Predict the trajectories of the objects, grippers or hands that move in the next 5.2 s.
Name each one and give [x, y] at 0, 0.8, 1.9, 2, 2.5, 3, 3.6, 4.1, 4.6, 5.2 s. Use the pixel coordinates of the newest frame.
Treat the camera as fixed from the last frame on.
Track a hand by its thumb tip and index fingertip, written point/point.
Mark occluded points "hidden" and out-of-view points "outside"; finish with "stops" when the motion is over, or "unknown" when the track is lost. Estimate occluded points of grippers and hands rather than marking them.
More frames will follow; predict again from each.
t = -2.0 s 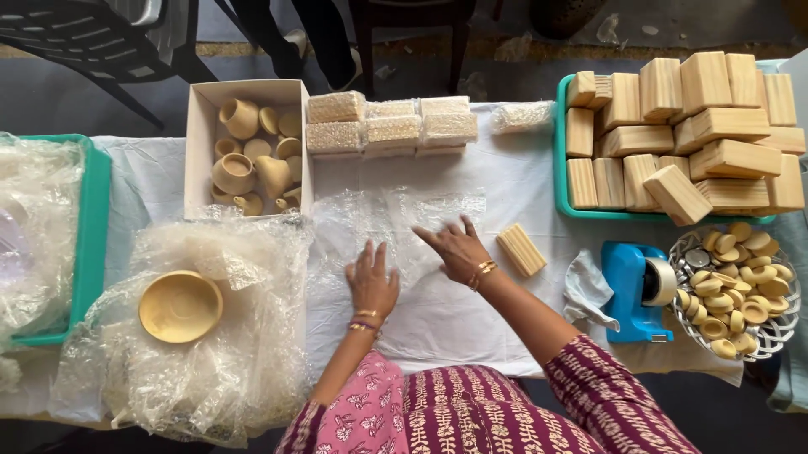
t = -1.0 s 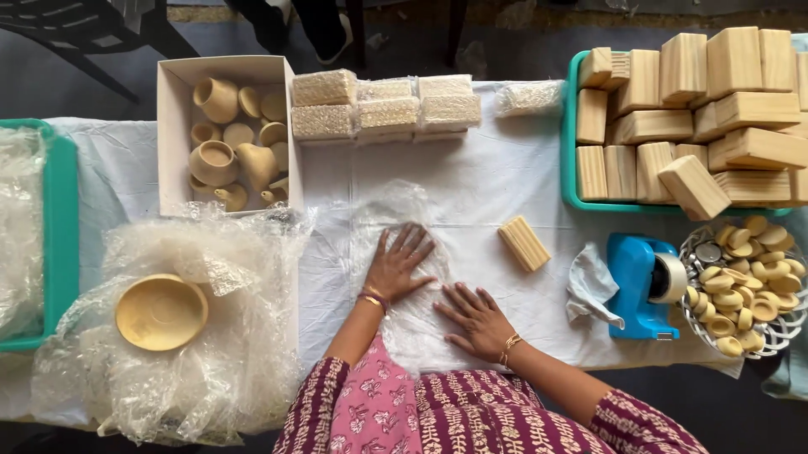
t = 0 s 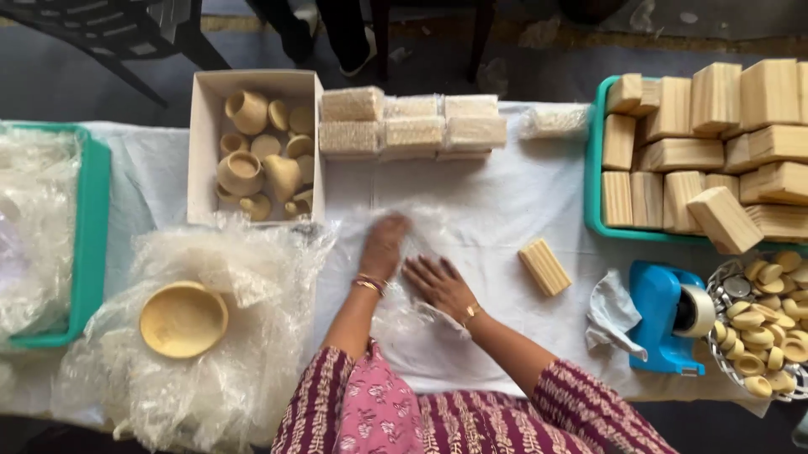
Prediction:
clear bubble wrap sheet: [407, 265] [399, 247] [422, 252] [416, 251] [394, 263] [399, 232] [451, 181] [433, 236] [421, 249] [428, 252]
left hand: [397, 236]/[406, 221] [387, 208]/[383, 205] [409, 269]/[394, 240] [403, 269]/[382, 242] [424, 321]/[437, 289] [364, 267]/[335, 246] [386, 246]/[388, 233] [398, 277]/[390, 264] [398, 290]/[383, 278] [415, 267]/[417, 257]
right hand: [413, 295]/[407, 265] [409, 269]/[403, 213] [471, 258]/[470, 236] [475, 257]/[484, 242] [442, 268]/[455, 244] [469, 269]/[463, 243] [527, 238]/[529, 224] [491, 266]/[502, 263] [471, 247]/[483, 223] [479, 253]/[481, 247]

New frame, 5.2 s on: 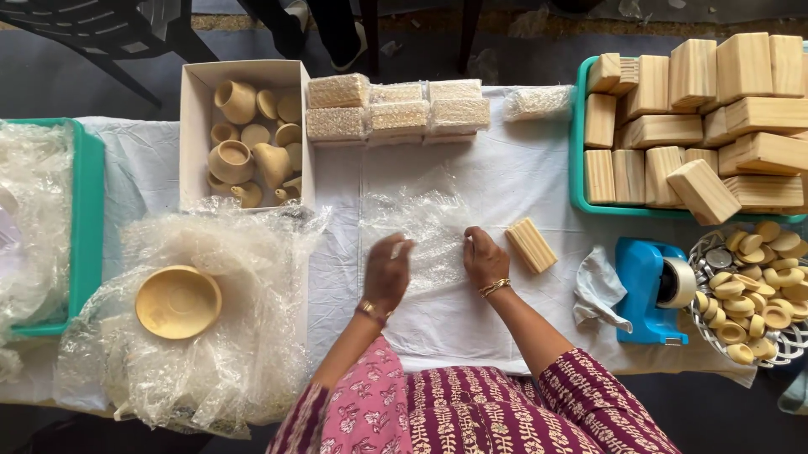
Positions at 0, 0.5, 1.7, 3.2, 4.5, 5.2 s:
rectangular wooden block: [530, 245] [530, 245] [530, 245] [530, 245] [426, 259] [427, 260]
left hand: [404, 252]/[406, 241] [411, 250]/[387, 212] [354, 204]/[347, 186] [407, 244]/[394, 217] [441, 306]/[411, 237] [419, 279]/[419, 262]
right hand: [469, 238]/[470, 231] [412, 278]/[427, 226] [411, 277]/[410, 231] [415, 276]/[425, 219] [440, 273]/[431, 241] [440, 297]/[438, 274]

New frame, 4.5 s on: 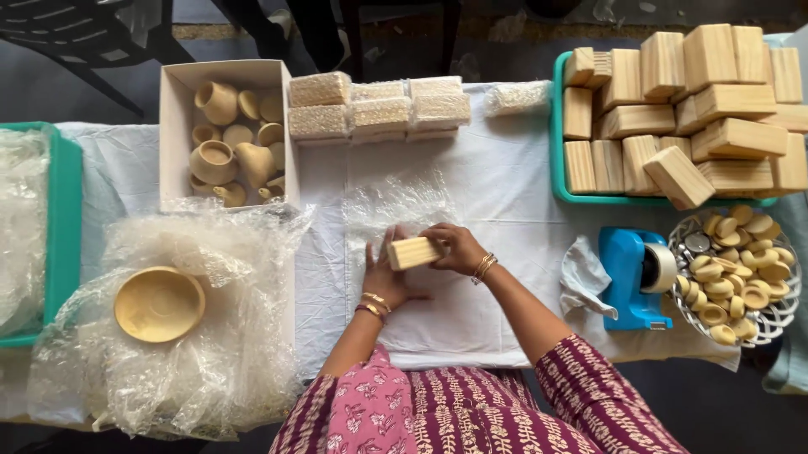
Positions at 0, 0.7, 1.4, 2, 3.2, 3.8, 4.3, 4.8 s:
left hand: [431, 299]/[400, 231] [409, 272]/[409, 255] [416, 279]/[407, 260] [406, 270]/[402, 239] [401, 256]/[396, 254] [381, 266]/[374, 267] [411, 255]/[401, 240] [413, 257]/[401, 244]
right hand: [430, 266]/[420, 234] [430, 289]/[428, 267] [434, 281]/[429, 273] [432, 281]/[430, 277] [413, 265]/[405, 258] [413, 251]/[413, 249] [423, 241]/[418, 228] [452, 236]/[456, 233]

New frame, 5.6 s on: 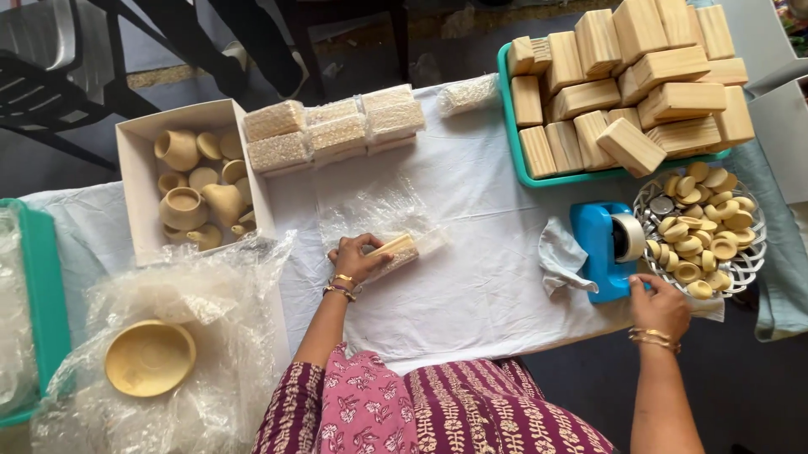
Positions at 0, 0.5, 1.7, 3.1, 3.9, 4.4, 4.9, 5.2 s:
right hand: [632, 278]/[639, 280] [646, 279]/[645, 281] [414, 265]/[417, 261] [497, 241]/[497, 231] [633, 277]/[640, 274] [660, 285]/[663, 283] [625, 312]/[626, 310] [537, 298]/[540, 291]

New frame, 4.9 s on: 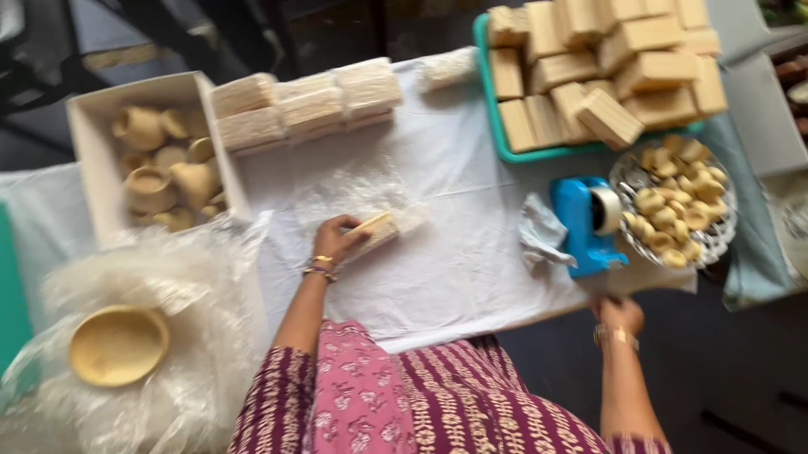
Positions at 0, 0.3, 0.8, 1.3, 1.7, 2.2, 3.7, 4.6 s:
clear bubble wrap sheet: [360, 204] [365, 212] [356, 212] [360, 211] [364, 210] [359, 212] [368, 244] [371, 252]
rectangular wooden block: [372, 233] [381, 236] [366, 244] [378, 243] [381, 238] [369, 240] [368, 245] [371, 253]
left hand: [371, 237]/[361, 230] [375, 241]/[363, 225] [364, 246]/[362, 234] [362, 243]/[363, 233] [370, 251]/[363, 234] [356, 239]/[358, 228] [377, 269]/[382, 259] [368, 268]/[373, 250]
right hand: [601, 295]/[602, 293] [516, 280]/[519, 274] [366, 251]/[368, 245] [362, 246]/[353, 219] [365, 238]/[365, 222] [376, 256]/[370, 242] [407, 245]/[370, 209] [391, 249]/[370, 239]

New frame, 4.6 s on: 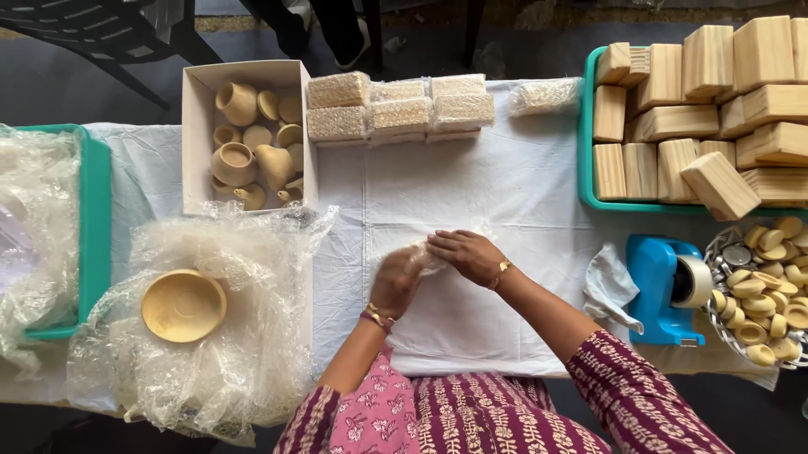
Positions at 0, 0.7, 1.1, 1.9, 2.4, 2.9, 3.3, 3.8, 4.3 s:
clear bubble wrap sheet: [427, 255] [428, 242] [419, 220] [420, 215] [429, 243] [434, 246] [436, 269] [443, 259] [438, 272]
rectangular wooden block: [427, 256] [428, 242] [420, 220] [421, 216] [429, 243] [435, 246] [441, 274] [444, 261] [444, 303]
left hand: [421, 271]/[430, 254] [413, 262]/[421, 244] [402, 223]/[402, 218] [404, 223]/[404, 221] [411, 256]/[419, 231] [419, 259]/[420, 247] [424, 251]/[423, 247] [437, 263]/[428, 243] [424, 311]/[418, 295]
right hand: [447, 255]/[428, 241] [445, 251]/[438, 249] [441, 217]/[436, 213] [442, 216]/[432, 202] [455, 246]/[445, 230] [461, 257]/[449, 241] [470, 280]/[462, 256] [458, 273]/[444, 237] [468, 314]/[465, 301]

